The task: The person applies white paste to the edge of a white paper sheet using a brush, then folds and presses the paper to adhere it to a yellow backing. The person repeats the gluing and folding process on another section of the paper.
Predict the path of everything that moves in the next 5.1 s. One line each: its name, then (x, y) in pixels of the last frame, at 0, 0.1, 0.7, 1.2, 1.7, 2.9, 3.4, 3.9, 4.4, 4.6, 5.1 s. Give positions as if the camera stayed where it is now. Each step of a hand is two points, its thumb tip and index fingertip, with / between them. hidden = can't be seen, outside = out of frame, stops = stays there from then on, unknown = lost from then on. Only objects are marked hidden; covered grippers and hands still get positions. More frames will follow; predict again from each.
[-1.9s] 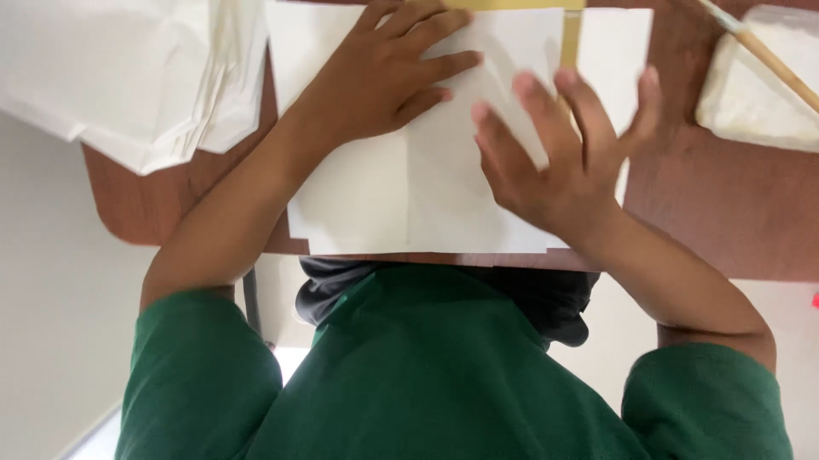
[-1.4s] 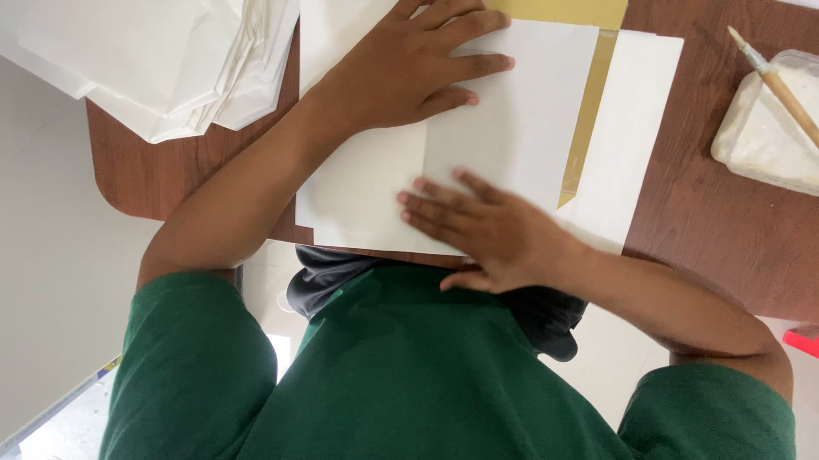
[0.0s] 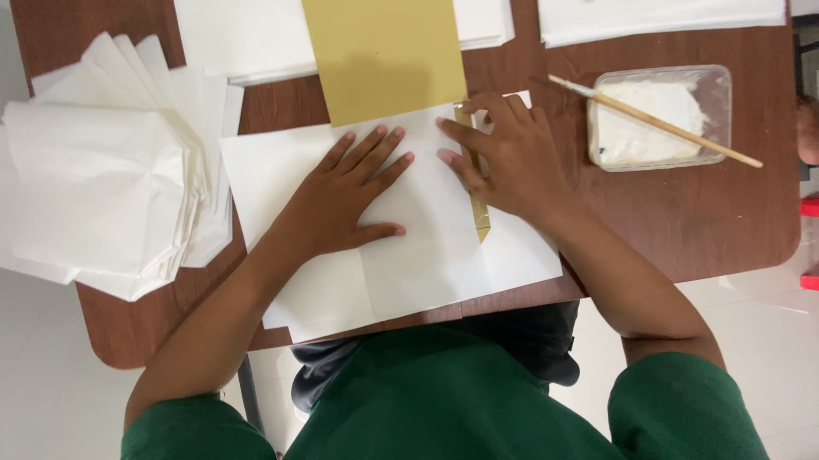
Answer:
wooden-handled paste brush: (655, 121) (655, 121) (655, 121) (661, 123) outside outside outside outside outside outside (815, 78)
clear plastic tub of white paste: (659, 118) (659, 118) (659, 118) (659, 118) (659, 118) (659, 118) (632, 112) stops
left hand: (404, 231)/(411, 159) (404, 232)/(411, 158) (403, 228)/(411, 155) (400, 229)/(410, 156) (399, 219)/(403, 159) (595, 201)/(623, 75) (603, 178)/(615, 83) stops
right hand: (448, 150)/(446, 130) (466, 136)/(476, 116) (595, 91)/(606, 64) (622, 109)/(628, 100) outside outside (718, 97)/(694, 126) (722, 88)/(697, 122) (713, 88)/(695, 101) (687, 90)/(681, 99) (698, 83)/(689, 116)

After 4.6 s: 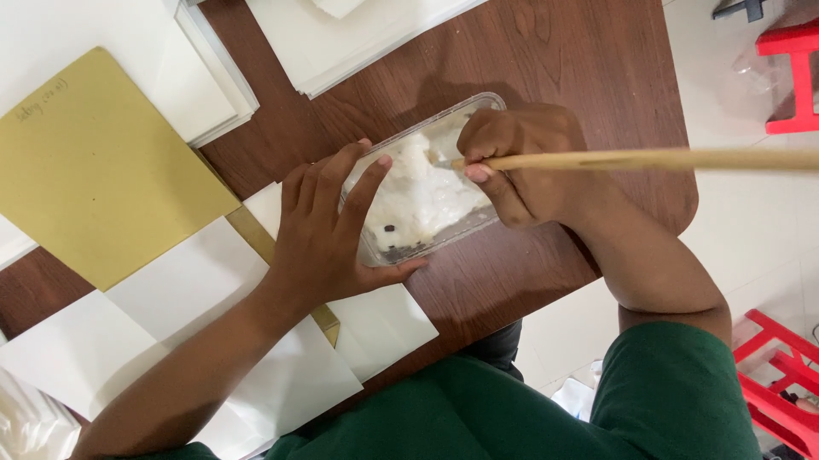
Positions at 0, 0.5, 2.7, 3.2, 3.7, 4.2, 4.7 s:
wooden-handled paste brush: (627, 160) (615, 121) hidden hidden (290, 291) (312, 292) (361, 413)
left hand: (435, 260)/(387, 160) (436, 259)/(387, 161) outside (253, 361)/(205, 292) (263, 420)/(197, 297) (283, 346)/(211, 280) (280, 372)/(203, 267)
right hand: (468, 162)/(474, 161) (481, 148)/(501, 164) unknown

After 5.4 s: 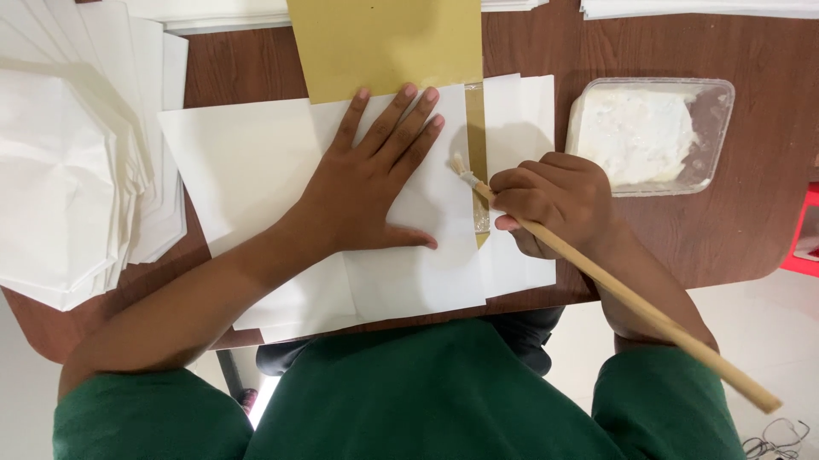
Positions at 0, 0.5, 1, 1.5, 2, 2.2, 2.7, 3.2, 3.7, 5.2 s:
wooden-handled paste brush: (591, 268) (637, 131) (632, 169) (632, 210) (610, 244) (631, 184) (624, 141) (618, 208) (599, 101) (633, 136)
left hand: (446, 250)/(441, 118) (443, 251)/(442, 119) (444, 252)/(441, 117) (454, 237)/(443, 119) (455, 232)/(444, 114) (455, 233)/(444, 113) (455, 239)/(447, 114) (454, 240)/(443, 112) stops
right hand: (497, 219)/(504, 202) (536, 163)/(519, 164) (520, 165)/(514, 155) (567, 188)/(548, 170) (513, 198)/(510, 187) (533, 189)/(522, 187) (513, 141)/(511, 140) (511, 168)/(507, 163) (522, 129)/(507, 141) (523, 117)/(512, 114)

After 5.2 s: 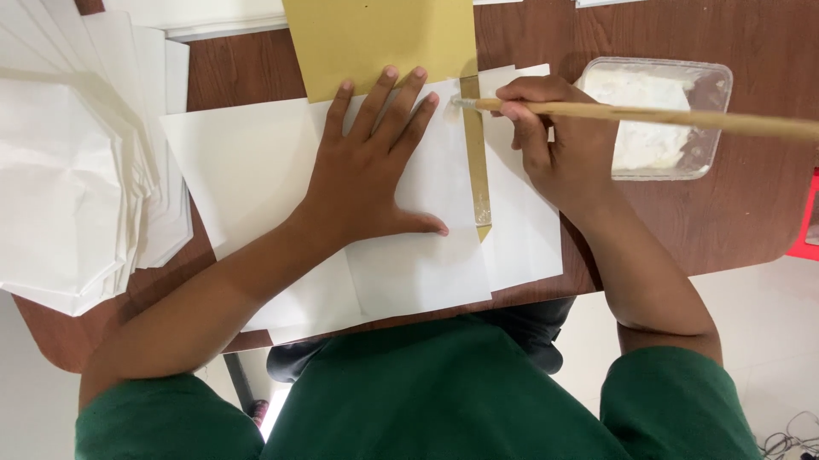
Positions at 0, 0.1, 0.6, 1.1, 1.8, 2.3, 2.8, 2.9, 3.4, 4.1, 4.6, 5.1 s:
wooden-handled paste brush: (627, 114) (622, 132) (631, 111) (629, 134) (626, 171) (627, 147) (632, 169) (628, 183) (625, 168) (593, 93) (610, 188) (596, 230)
left hand: (458, 236)/(433, 97) (458, 237)/(434, 97) (460, 214)/(436, 95) (461, 215)/(434, 94) (463, 228)/(435, 91) (457, 242)/(434, 93) stops
right hand: (517, 102)/(506, 101) (512, 106)/(505, 103) (517, 108)/(504, 115) (520, 100)/(511, 94) (527, 148)/(520, 145) (521, 168)/(514, 174) (515, 170)/(506, 170) (527, 153)/(513, 150) (506, 179)/(504, 187) (509, 152)/(499, 167) (487, 194)/(493, 199) (490, 203)/(496, 205)

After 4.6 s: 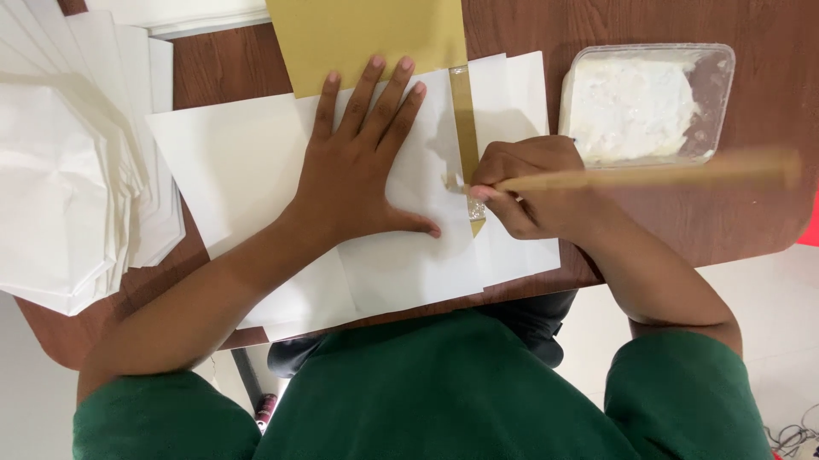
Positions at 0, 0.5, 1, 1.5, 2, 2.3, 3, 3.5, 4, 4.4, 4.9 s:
wooden-handled paste brush: (601, 178) (587, 222) (578, 105) (610, 233) (616, 197) (562, 104) (603, 152) (580, 193) (673, 207) outside outside
left hand: (451, 241)/(421, 85) (452, 239)/(421, 85) (451, 239)/(422, 87) (452, 240)/(422, 86) (451, 241)/(421, 87) (452, 241)/(422, 86) (450, 242)/(420, 87) (451, 243)/(417, 85) (449, 243)/(419, 91) (411, 185)/(429, 205) (570, 200)/(613, 121)
right hand: (475, 187)/(482, 192) (477, 197)/(485, 199) (485, 162)/(482, 172) (486, 198)/(495, 199) (510, 181)/(502, 180) (482, 173)/(480, 190) (498, 172)/(497, 181) (488, 143)/(485, 142) (618, 177)/(619, 152) outside outside

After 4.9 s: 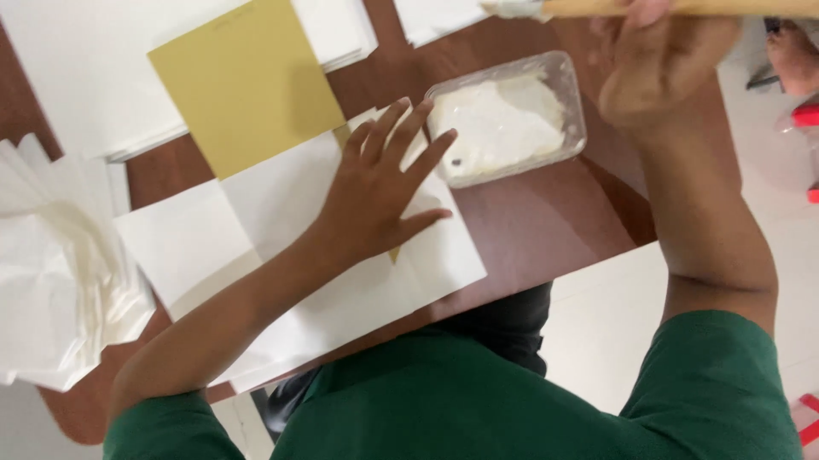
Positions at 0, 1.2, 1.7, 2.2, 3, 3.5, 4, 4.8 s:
wooden-handled paste brush: (665, 6) (642, 62) (652, 57) (641, 39) (642, 29) outside (626, 29) (461, 254)
left hand: (452, 207)/(450, 135) (480, 177)/(452, 82) (484, 179)/(453, 77) (484, 181)/(454, 80) (482, 184)/(454, 82) (460, 159)/(382, 37) (348, 284)/(306, 183) (362, 289)/(309, 171)
right hand: outside/(623, 6) (534, 91)/(533, 112) (543, 87)/(551, 109) (569, 70)/(567, 89) (577, 50)/(570, 59) outside (662, 2)/(655, 18) (358, 247)/(392, 249)

